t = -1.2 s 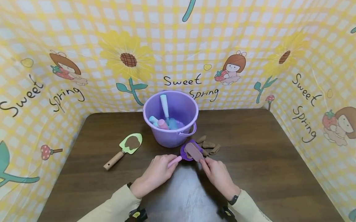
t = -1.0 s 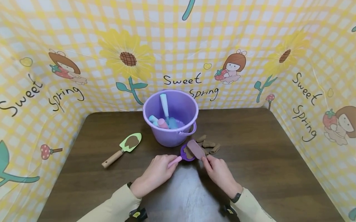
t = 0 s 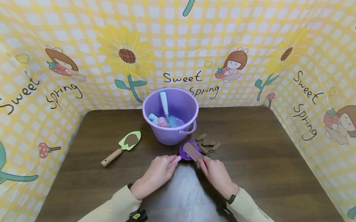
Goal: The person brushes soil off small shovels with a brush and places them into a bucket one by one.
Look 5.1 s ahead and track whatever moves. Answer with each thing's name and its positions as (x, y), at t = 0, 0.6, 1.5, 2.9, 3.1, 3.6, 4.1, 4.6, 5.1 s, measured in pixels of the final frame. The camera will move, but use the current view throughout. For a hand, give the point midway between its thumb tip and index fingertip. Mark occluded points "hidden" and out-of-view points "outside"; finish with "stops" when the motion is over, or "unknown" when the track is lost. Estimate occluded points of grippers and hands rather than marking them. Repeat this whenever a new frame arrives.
pink brush: (194, 153) (199, 148) (189, 155) (197, 148) (198, 147) (199, 145) (199, 147) (206, 144) (200, 148)
right hand: (195, 163) (199, 160) (194, 162) (199, 159) (200, 158) (201, 156) (201, 157) (206, 154) (203, 157)

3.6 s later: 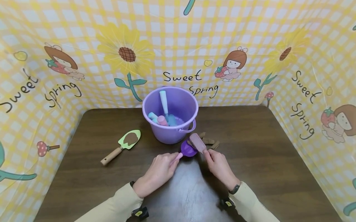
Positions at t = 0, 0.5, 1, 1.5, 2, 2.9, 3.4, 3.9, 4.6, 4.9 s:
purple shovel with pink handle: (186, 151) (186, 153) (187, 155) (187, 155) (187, 155) (187, 154) (191, 143) (192, 147) (190, 152) (190, 150)
pink brush: (199, 144) (199, 145) (205, 143) (200, 147) (196, 149) (204, 143) (219, 136) (218, 135) (198, 146) (204, 141)
right hand: (200, 155) (201, 156) (206, 153) (203, 156) (201, 158) (206, 153) (218, 147) (216, 149) (200, 158) (203, 155)

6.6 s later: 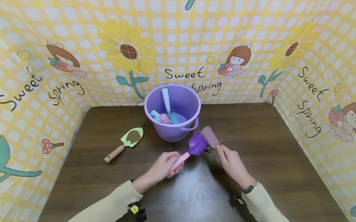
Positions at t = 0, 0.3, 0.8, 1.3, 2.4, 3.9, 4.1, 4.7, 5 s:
purple shovel with pink handle: (193, 150) (195, 152) (192, 140) (169, 100) (168, 119) (173, 120) stops
green shovel with wooden handle: (126, 143) (126, 143) (126, 143) (126, 143) (126, 143) (125, 144) (125, 144) (146, 156) (162, 157)
pink brush: (211, 138) (210, 138) (223, 132) (222, 137) (219, 140) (213, 143) (213, 143) (209, 146) (206, 147)
left hand: (175, 160) (177, 161) (170, 150) (150, 111) (154, 111) (115, 150) (115, 151) (133, 158) (149, 160)
right hand: (211, 153) (212, 152) (223, 146) (222, 150) (219, 152) (215, 155) (214, 155) (210, 157) (208, 158)

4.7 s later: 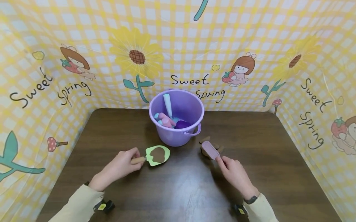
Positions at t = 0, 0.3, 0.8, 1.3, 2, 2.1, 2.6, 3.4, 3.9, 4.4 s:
green shovel with wooden handle: (149, 158) (165, 160) (183, 158) (186, 153) (186, 153) (186, 153) (187, 154) stops
pink brush: (211, 151) (208, 152) (200, 153) (196, 154) (200, 150) (194, 155) (202, 150) (201, 148) (201, 147) (204, 148)
left hand: (136, 160) (151, 162) (170, 161) (177, 158) (176, 159) (176, 159) (178, 160) (179, 158) stops
right hand: (212, 162) (210, 163) (201, 165) (198, 166) (200, 164) (198, 166) (202, 163) (201, 162) (202, 161) (204, 161)

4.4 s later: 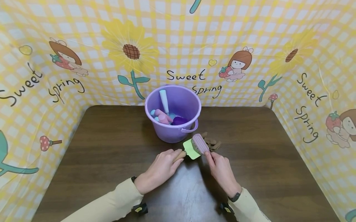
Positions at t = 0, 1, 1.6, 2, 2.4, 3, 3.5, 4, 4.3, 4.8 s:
pink brush: (201, 145) (202, 145) (204, 144) (205, 145) (212, 140) (205, 145) (203, 146) (212, 139) (201, 147) (200, 147)
right hand: (202, 158) (202, 159) (203, 158) (205, 158) (209, 154) (204, 158) (203, 159) (212, 154) (204, 160) (202, 160)

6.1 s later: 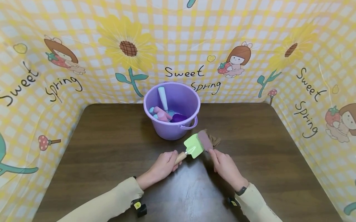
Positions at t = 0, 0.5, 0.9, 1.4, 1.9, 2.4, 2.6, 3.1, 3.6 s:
green shovel with wooden handle: (188, 151) (186, 150) (187, 150) (189, 153) (190, 151) (181, 131) (173, 119) (174, 113) (176, 117)
pink brush: (206, 141) (197, 149) (208, 141) (204, 143) (216, 139) (215, 140) stops
left hand: (173, 156) (172, 156) (172, 158) (173, 160) (171, 156) (163, 135) (154, 120) (162, 105) (166, 111)
right hand: (204, 156) (199, 161) (207, 154) (206, 156) (214, 151) (213, 152) stops

